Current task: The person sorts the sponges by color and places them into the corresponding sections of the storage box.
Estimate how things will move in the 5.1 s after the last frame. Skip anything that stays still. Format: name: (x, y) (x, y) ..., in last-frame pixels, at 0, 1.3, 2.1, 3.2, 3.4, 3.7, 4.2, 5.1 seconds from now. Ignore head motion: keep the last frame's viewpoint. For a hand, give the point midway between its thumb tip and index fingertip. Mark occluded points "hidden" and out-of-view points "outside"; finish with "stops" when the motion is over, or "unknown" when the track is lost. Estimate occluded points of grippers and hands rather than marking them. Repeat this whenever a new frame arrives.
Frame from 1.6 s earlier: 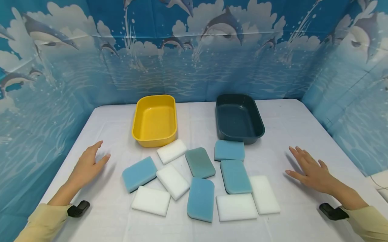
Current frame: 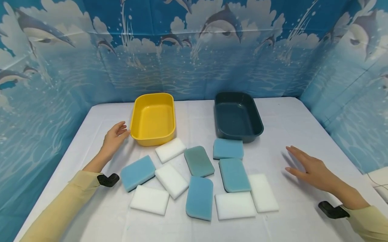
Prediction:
left hand: (132, 125) (141, 128) stops
right hand: (292, 158) (291, 160) (290, 161) (268, 166) (264, 169) (263, 176) (264, 188) (264, 192)

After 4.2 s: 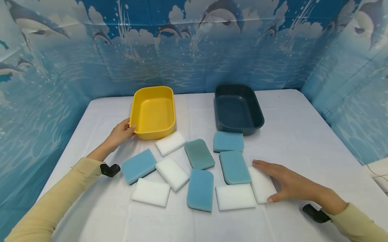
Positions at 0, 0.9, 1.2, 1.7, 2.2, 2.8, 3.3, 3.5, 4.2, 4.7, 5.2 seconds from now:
white sponge: (263, 185) (263, 185) (263, 185) (264, 185) (264, 184) (265, 179) (253, 153) (237, 143) (200, 118) (183, 114) (168, 108)
right hand: (265, 182) (264, 185) (265, 185) (265, 185) (266, 184) (268, 180) (257, 155) (242, 144) (204, 119) (187, 113) (171, 108)

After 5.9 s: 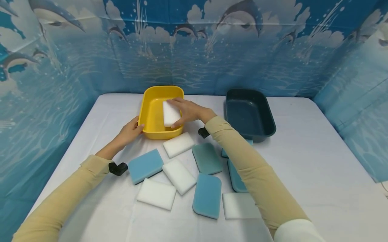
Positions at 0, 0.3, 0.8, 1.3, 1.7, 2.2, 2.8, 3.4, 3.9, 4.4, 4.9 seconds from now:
right hand: (175, 113) (174, 113) (181, 114) (185, 116) (188, 115) (191, 123) (200, 133) (212, 141) (218, 145) (227, 154) (234, 171)

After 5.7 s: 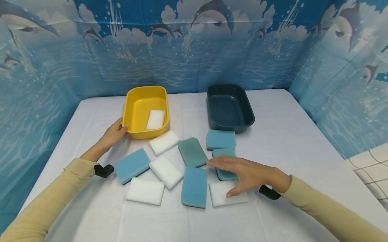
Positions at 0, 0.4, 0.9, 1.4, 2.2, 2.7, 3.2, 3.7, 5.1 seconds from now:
white sponge: (228, 193) (228, 193) (228, 193) (226, 195) (225, 191) (221, 186) (218, 164) (210, 147) (182, 121)
right hand: (223, 180) (226, 190) (225, 200) (223, 195) (223, 191) (219, 187) (217, 167) (211, 150) (184, 121)

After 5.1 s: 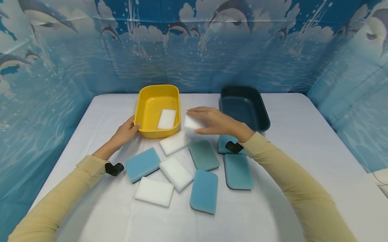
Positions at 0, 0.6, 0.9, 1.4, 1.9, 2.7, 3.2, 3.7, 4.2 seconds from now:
white sponge: (196, 122) (182, 114) (174, 111) (163, 112) (158, 113) (160, 122) stops
right hand: (197, 123) (184, 115) (176, 112) (166, 113) (161, 114) (160, 116) (162, 117) (167, 119) (173, 124)

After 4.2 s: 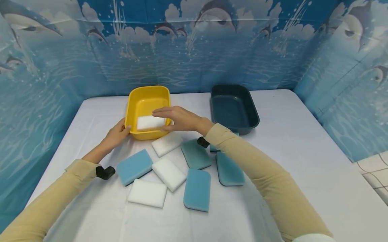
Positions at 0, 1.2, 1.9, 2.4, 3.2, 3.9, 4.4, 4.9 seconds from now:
white sponge: (169, 174) (169, 174) (169, 174) (167, 172) (167, 169) (168, 157) (167, 144) (163, 132)
right hand: (163, 124) (172, 161) (177, 174) (174, 175) (174, 170) (176, 158) (176, 147) (172, 134)

